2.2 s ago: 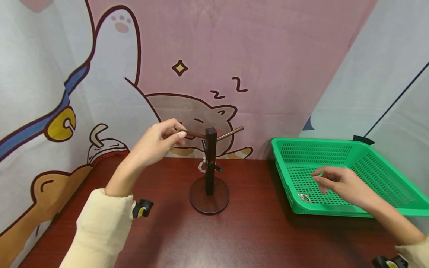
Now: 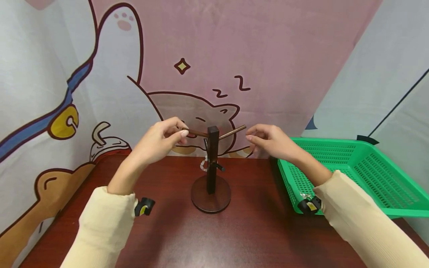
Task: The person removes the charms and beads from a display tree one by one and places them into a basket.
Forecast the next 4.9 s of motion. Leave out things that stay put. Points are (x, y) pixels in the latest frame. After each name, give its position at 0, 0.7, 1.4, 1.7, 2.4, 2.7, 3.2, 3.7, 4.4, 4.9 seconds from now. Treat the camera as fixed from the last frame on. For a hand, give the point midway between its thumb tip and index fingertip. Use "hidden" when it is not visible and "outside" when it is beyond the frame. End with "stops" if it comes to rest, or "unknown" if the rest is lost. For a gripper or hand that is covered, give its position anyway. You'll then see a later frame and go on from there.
left hand: (192, 133) (192, 133) (195, 133) (198, 140) (209, 165) (214, 171) (211, 171) (206, 170) (200, 165) (199, 161)
right hand: (250, 138) (243, 131) (246, 132) (247, 133) (251, 142) (252, 146) (251, 152) (248, 157) (241, 169) (246, 164)

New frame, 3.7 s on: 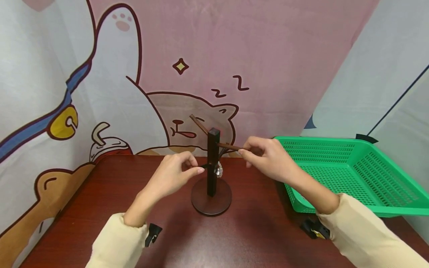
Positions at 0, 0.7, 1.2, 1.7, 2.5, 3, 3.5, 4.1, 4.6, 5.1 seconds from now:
pale bead bracelet with silver charm: (219, 170) (219, 170) (219, 170) (219, 170) (218, 172) (219, 170) (219, 171) (222, 168) (232, 163) (236, 160)
left hand: (204, 170) (199, 164) (198, 161) stops
right hand: (247, 157) (239, 169) (244, 164) (239, 171) (225, 177) (225, 177) (226, 177) (232, 172) (240, 165) (248, 162)

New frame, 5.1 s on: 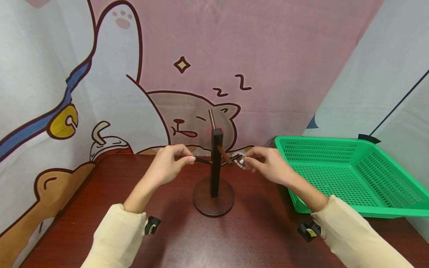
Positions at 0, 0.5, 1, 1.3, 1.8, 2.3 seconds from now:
pale bead bracelet with silver charm: (240, 161) (247, 156) (262, 154) (273, 154) (291, 164) (308, 178)
right hand: (250, 162) (257, 157) (273, 156) (285, 156) (306, 165) (323, 179)

